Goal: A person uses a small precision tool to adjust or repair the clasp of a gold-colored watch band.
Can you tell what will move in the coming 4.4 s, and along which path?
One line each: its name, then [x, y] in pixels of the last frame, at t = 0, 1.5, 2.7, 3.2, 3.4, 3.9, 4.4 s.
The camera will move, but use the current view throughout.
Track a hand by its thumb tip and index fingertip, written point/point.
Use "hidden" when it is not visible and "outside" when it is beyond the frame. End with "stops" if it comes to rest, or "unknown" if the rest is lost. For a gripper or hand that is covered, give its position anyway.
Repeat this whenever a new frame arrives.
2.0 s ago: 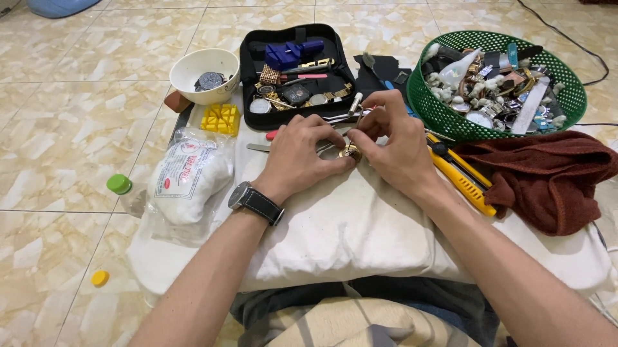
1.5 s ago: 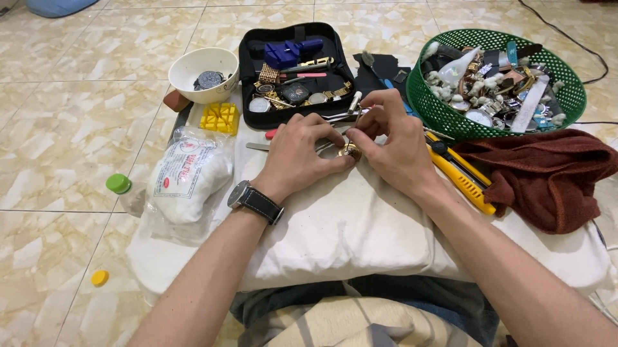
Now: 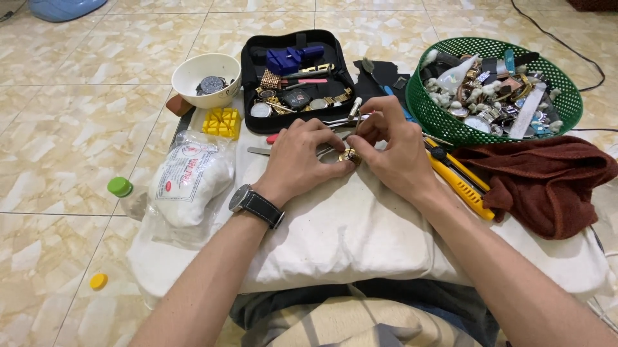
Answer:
right hand: [352, 138]/[366, 109] [356, 136]/[372, 107] [359, 136]/[376, 109] stops

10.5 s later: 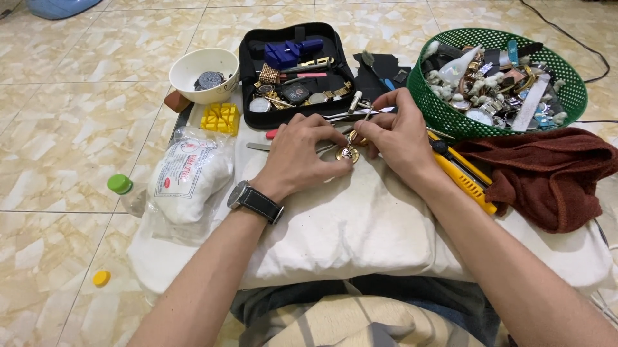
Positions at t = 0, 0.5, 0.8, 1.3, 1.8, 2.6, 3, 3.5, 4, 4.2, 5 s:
right hand: [358, 123]/[376, 107] [362, 123]/[381, 108] [362, 125]/[379, 110] [360, 127]/[377, 110] [360, 128]/[376, 110] [355, 129]/[368, 113] [356, 129]/[364, 111] stops

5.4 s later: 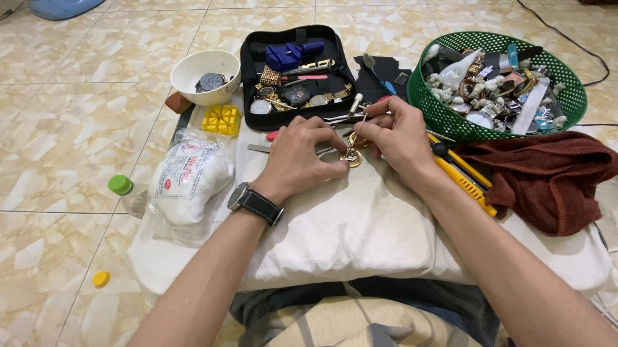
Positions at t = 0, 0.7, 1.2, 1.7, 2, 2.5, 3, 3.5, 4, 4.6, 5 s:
left hand: [343, 170]/[341, 154] [340, 157]/[341, 151] [342, 162]/[340, 152] [344, 165]/[342, 153] [343, 167]/[342, 153] [345, 169]/[335, 155] stops
right hand: [358, 126]/[366, 117] [358, 126]/[364, 116] [368, 123]/[373, 106] [360, 139]/[368, 109] [363, 135]/[368, 109] [359, 136]/[369, 107] stops

